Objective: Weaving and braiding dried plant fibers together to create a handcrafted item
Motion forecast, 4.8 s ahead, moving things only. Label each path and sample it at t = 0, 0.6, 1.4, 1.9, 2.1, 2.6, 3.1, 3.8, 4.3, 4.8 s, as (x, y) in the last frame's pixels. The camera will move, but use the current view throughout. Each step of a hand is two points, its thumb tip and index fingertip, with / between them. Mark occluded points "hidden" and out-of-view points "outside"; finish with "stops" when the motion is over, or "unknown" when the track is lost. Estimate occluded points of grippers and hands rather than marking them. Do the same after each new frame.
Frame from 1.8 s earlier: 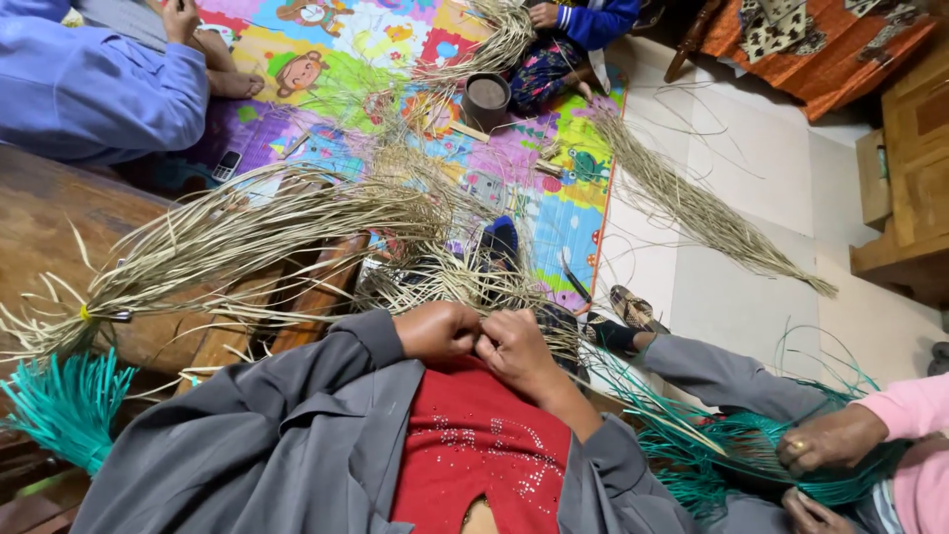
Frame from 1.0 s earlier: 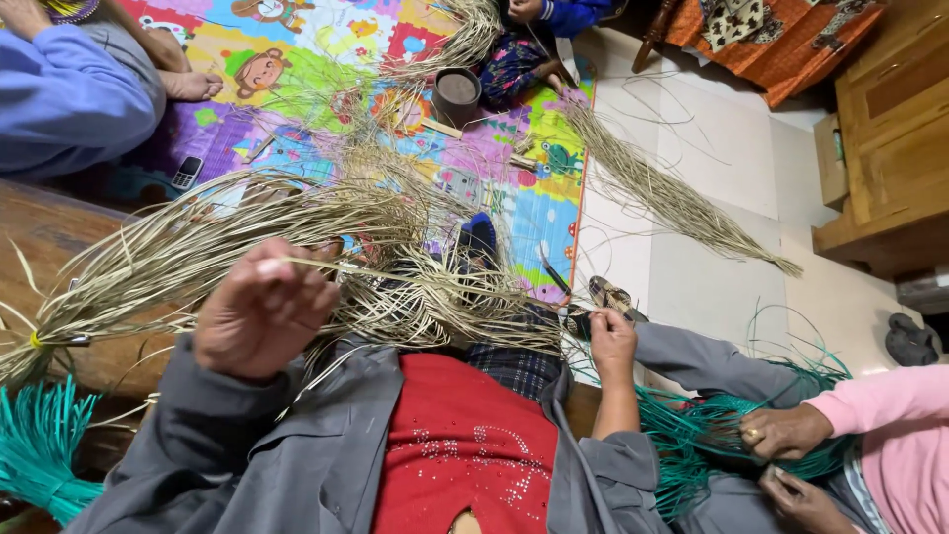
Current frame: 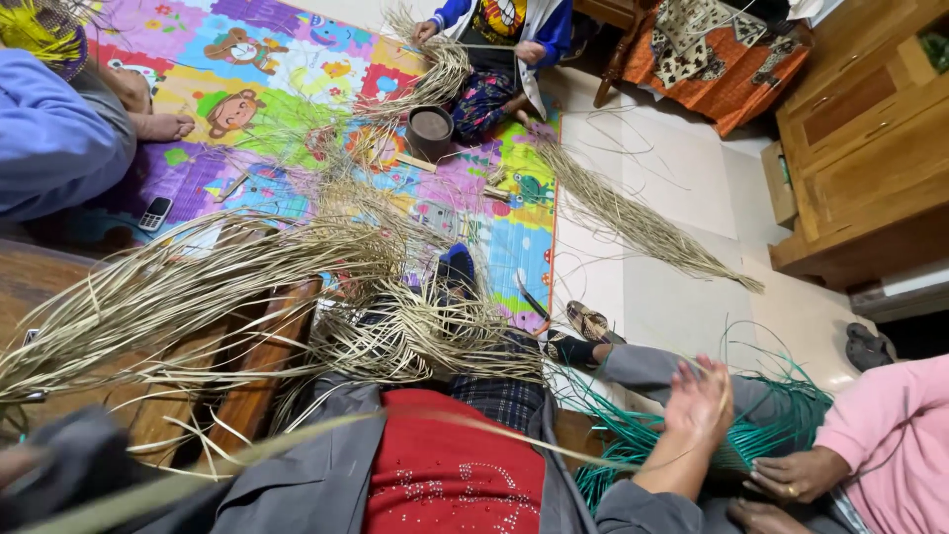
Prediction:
single long dried fiber strand: (400, 414) (536, 308) (559, 313) (546, 328) (498, 323) (418, 316) (299, 375) (469, 327) (571, 297) (425, 312)
right hand: (721, 374)/(723, 362) (529, 300)/(515, 288) (552, 296)/(542, 282) (535, 306)/(524, 294) (595, 307)/(574, 300) (629, 359)/(618, 351) (505, 373)/(501, 390) (427, 357)/(442, 365) (704, 289)/(703, 299) (439, 316)/(432, 304)

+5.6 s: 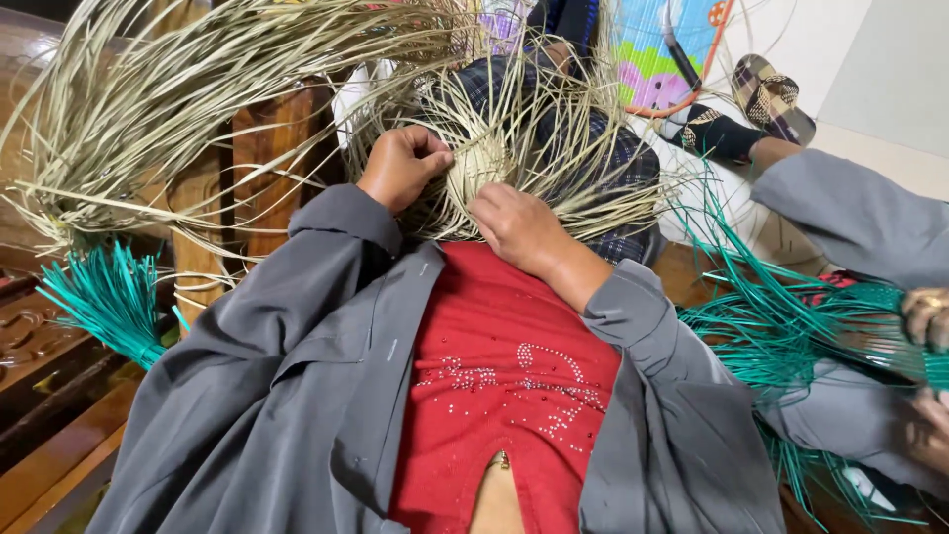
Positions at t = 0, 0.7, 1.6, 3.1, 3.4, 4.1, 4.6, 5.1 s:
round woven straw piece with loose fiber ends: (480, 166) (491, 172) (484, 178) (493, 181) (492, 182) (499, 183) stops
left hand: (447, 162)/(445, 159) (461, 169)/(453, 173) (470, 161)/(472, 159) (485, 175)/(486, 182) stops
right hand: (472, 214)/(478, 212) (481, 227)/(496, 227) (490, 189)/(481, 153) (488, 155)/(485, 149) (489, 157)/(489, 156) (495, 204)/(504, 204) (515, 187)/(517, 195) (507, 198)/(507, 197)

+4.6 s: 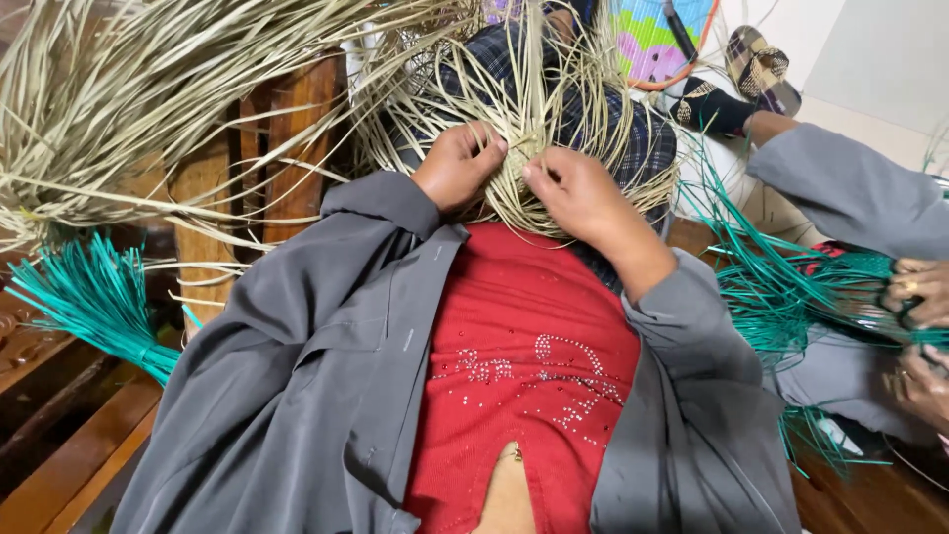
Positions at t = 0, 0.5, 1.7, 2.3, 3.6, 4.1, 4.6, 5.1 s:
left hand: (503, 152)/(503, 160) (503, 153)/(503, 160) (505, 159)/(500, 166) (504, 154)/(503, 161) (520, 162)/(511, 160) (499, 143)/(502, 144) (498, 149)/(496, 155) (492, 143)/(487, 147)
right hand: (533, 170)/(534, 177) (521, 180)/(522, 179) (508, 126)/(509, 131) (522, 179)/(522, 176) (523, 147)/(511, 141) (534, 149)/(539, 159) (597, 131)/(588, 128) (638, 124)/(744, 45)

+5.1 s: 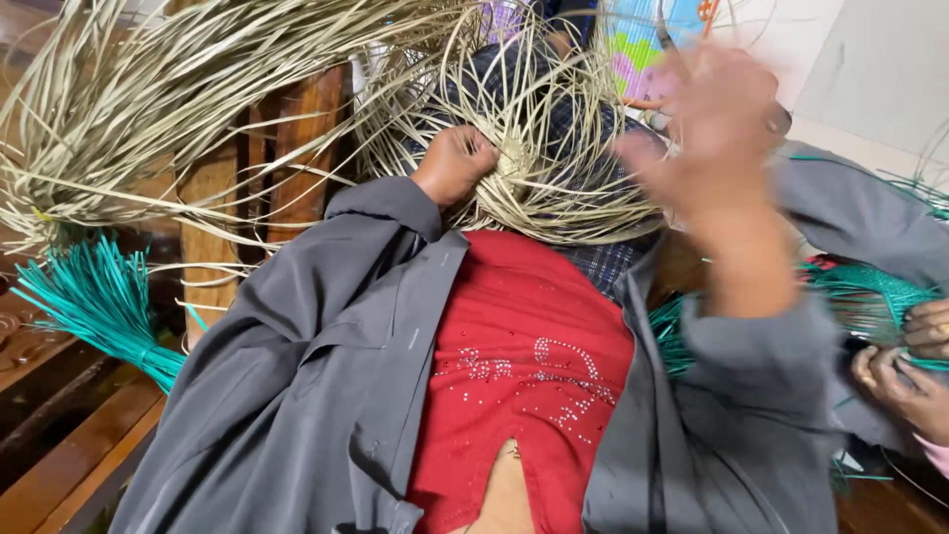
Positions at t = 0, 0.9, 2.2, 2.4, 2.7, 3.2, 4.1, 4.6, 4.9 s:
round woven straw piece with loose fiber ends: (512, 160) (501, 170) (491, 173) (496, 167) (503, 175) (505, 167) (505, 176) (502, 173) (501, 170)
left hand: (493, 156)/(488, 159) (374, 26)/(375, 18) (476, 167)/(480, 170) (479, 171)/(484, 171) (485, 168)/(488, 171) (484, 167)/(486, 170) stops
right hand: (634, 138)/(733, 65) (506, 205)/(526, 214) (474, 158)/(482, 154) (490, 185)/(496, 186) (511, 171)/(506, 171) (499, 187)/(521, 192) (498, 158)/(489, 150) (495, 175)/(494, 170) (509, 167)/(509, 166)

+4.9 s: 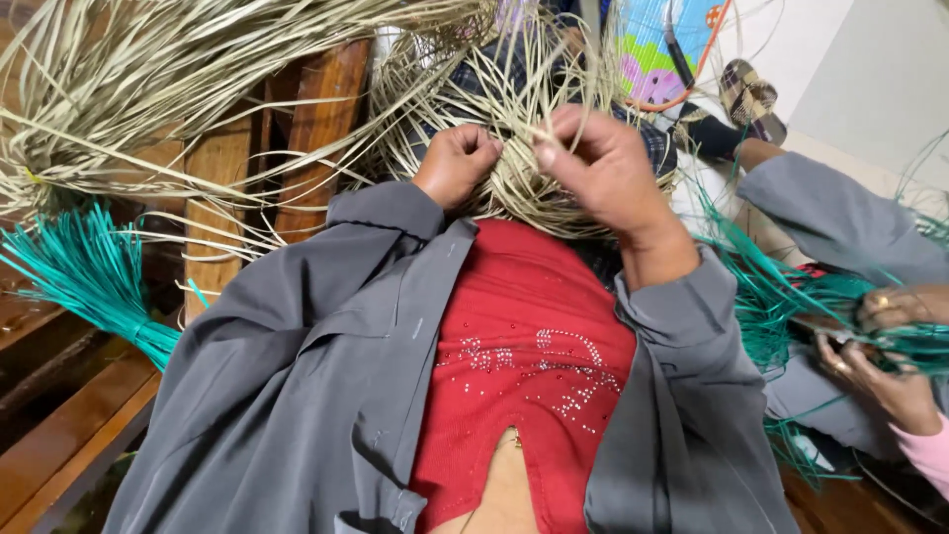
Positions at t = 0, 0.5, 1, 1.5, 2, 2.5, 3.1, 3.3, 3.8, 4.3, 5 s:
right hand: (531, 159)/(530, 157) (515, 185)/(527, 187) (521, 179)/(528, 179) (526, 186)/(525, 176) (515, 191)/(525, 190) (523, 179)/(528, 176) (517, 180)/(519, 187) (525, 168)/(524, 169) (521, 132)/(512, 121) (514, 163)/(513, 155) (515, 186)/(526, 182)

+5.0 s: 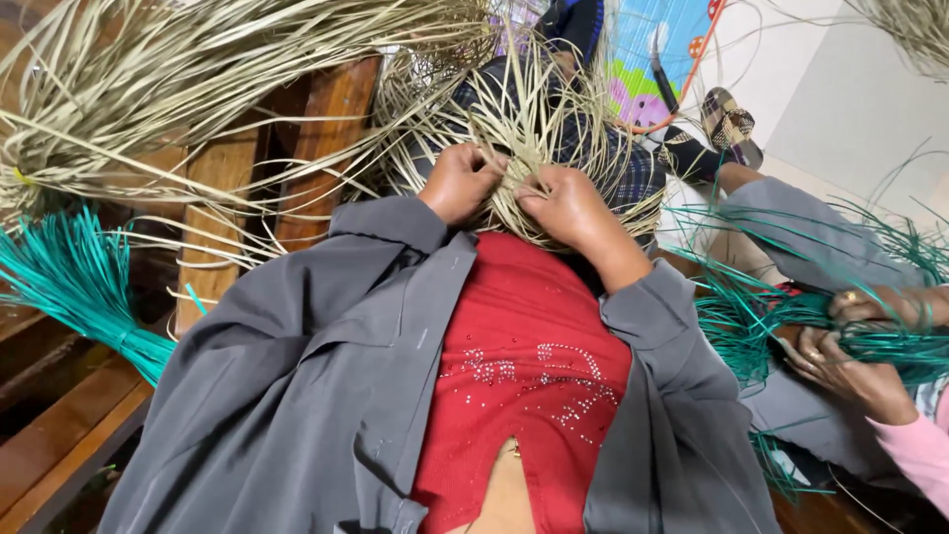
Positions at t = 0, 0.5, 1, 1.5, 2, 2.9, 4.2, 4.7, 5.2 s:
round woven straw piece with loose fiber ends: (519, 178) (523, 187) (521, 175) (519, 173) (514, 173) (523, 164) (493, 158) (492, 155) (484, 154)
left hand: (503, 171)/(502, 178) (506, 176)/(496, 181) (494, 171)/(491, 179) (496, 168)/(491, 175) (477, 37)/(467, 31) (525, 147)/(516, 139) (473, 131)/(463, 138) (464, 122)/(450, 126) (456, 155)/(448, 153)
right hand: (516, 200)/(526, 197) (544, 152)/(528, 123) (669, 143)/(738, 104) (491, 220)/(523, 216) (497, 218)/(509, 222) (508, 219)/(519, 221) (484, 225)/(495, 179) (482, 227)/(492, 179) (517, 227)/(534, 210)

